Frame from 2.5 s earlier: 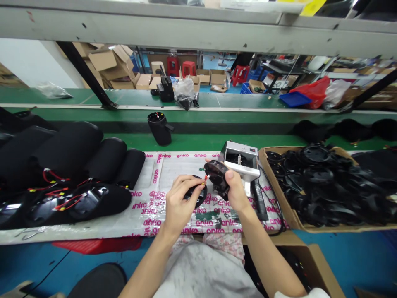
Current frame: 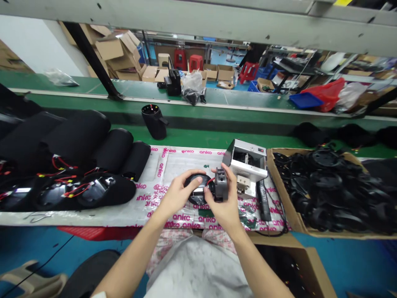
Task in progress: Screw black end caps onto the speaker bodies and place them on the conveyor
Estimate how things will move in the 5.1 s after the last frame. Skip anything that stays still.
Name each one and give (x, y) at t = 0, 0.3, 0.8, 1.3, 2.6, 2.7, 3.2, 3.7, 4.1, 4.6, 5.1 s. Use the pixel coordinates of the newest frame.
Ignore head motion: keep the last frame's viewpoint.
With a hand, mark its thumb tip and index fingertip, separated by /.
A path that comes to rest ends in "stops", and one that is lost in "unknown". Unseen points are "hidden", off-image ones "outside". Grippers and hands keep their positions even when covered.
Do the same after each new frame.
black end cap with strap: (220, 185) (220, 185) (216, 182) (215, 182) (221, 179) (222, 177) (221, 178) (205, 187) (199, 187) (204, 187) (202, 188)
left hand: (201, 176)/(207, 174) (200, 176)/(202, 178) (201, 173)/(194, 182) (198, 174)/(195, 178) (203, 182)/(207, 181) (205, 181)/(208, 181) (208, 181)/(210, 185) (191, 177)/(198, 175) (186, 180)/(196, 173) (190, 179)/(202, 172) (186, 184)/(192, 180)
right hand: (207, 187)/(221, 164) (206, 186)/(221, 164) (206, 186)/(219, 163) (206, 186)/(218, 163) (218, 195)/(211, 165) (224, 191)/(210, 167) (222, 193)/(210, 164) (191, 211)/(203, 172) (206, 188)/(205, 166) (216, 183)/(213, 174) (214, 185)/(211, 177)

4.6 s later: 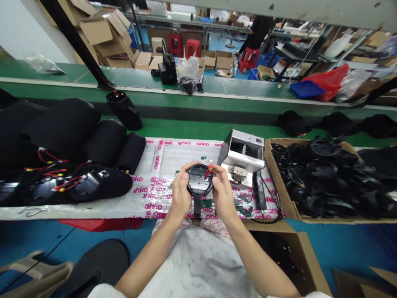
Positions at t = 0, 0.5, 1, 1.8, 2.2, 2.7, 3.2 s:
left hand: (185, 171)/(198, 164) (181, 176)/(188, 173) (182, 176)/(187, 172) (194, 161)/(204, 167) (197, 162)/(205, 168) (196, 163)/(206, 169) (204, 162)/(211, 173)
right hand: (212, 175)/(209, 166) (211, 177)/(208, 169) (209, 177)/(208, 175) (206, 196)/(210, 172) (204, 197)/(210, 176) (210, 181)/(210, 177) (228, 179)/(224, 176)

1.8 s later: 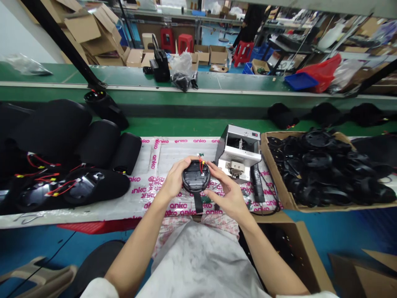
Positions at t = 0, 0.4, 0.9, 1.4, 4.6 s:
black cylindrical speaker body: (195, 180) (196, 182) (197, 182) (196, 180) (202, 187)
black end cap with strap: (195, 175) (196, 177) (197, 178) (195, 177) (202, 184)
black electric screwdriver: (257, 184) (257, 184) (257, 184) (257, 184) (274, 129)
left hand: (191, 158)/(201, 164) (194, 159)/(203, 165) (193, 160)/(204, 165) (201, 159)/(209, 169) (207, 159)/(212, 172)
right hand: (205, 192)/(208, 169) (202, 193)/(208, 172) (207, 178)/(208, 173) (225, 174)/(222, 172) unknown

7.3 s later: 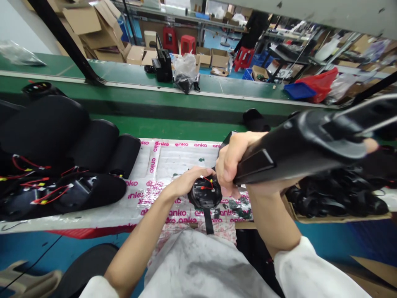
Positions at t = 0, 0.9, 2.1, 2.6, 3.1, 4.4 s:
black electric screwdriver: (295, 149) (316, 186) hidden hidden (365, 198) (308, 203)
left hand: (213, 169)/(217, 190) (218, 203)/(198, 173) (215, 205)/(197, 175) (218, 205)/(198, 175) (203, 211)/(202, 187) (201, 208)/(200, 199)

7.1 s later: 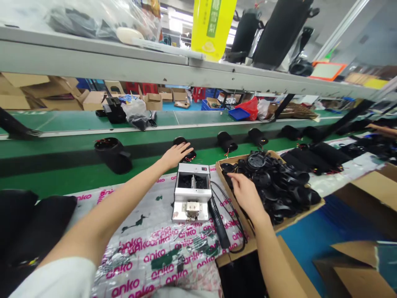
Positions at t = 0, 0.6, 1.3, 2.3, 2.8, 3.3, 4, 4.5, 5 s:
black cylindrical speaker body: (185, 150) (153, 150) (130, 252) (128, 249) (131, 247) (125, 255) stops
black end cap with strap: hidden (247, 170) (177, 234) (171, 244) (172, 239) (160, 221) (158, 227) (153, 234) (151, 232)
left hand: (180, 159)/(192, 149) (165, 157)/(146, 139) (142, 249)/(141, 242) (146, 230)/(136, 242) (149, 231)/(146, 236) (144, 238)/(148, 238) (148, 234)/(151, 238) (148, 232)/(149, 236) (146, 236)/(146, 237)
right hand: (225, 180)/(225, 175) (254, 168)/(247, 169) (189, 218)/(173, 212) (185, 238)/(174, 218) (188, 229)/(174, 216) (174, 207)/(158, 198) (165, 230)/(151, 207) (158, 231)/(151, 210) (160, 225)/(148, 208)

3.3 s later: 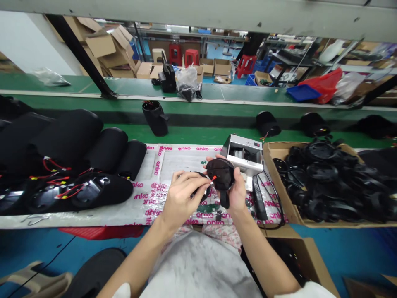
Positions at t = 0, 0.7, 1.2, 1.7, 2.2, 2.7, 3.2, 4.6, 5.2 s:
black end cap with strap: (220, 174) (226, 174) (221, 179) (218, 177) (215, 179) (201, 184) (203, 184) (197, 187) (198, 187)
left hand: (206, 182)/(210, 182) (209, 180)/(212, 183) (209, 179)/(211, 181) (206, 181)/(208, 182) (206, 181)/(206, 180) (197, 189)/(200, 178) (199, 192)/(202, 178) (183, 187)/(185, 183) (194, 170)/(209, 176)
right hand: (237, 165)/(217, 156) (237, 176)/(218, 159) (229, 177)/(216, 161) (228, 173)/(214, 159) (224, 181)/(210, 163) (194, 200)/(194, 164) (195, 201)/(202, 164) (210, 185)/(208, 179) (211, 185)/(209, 178)

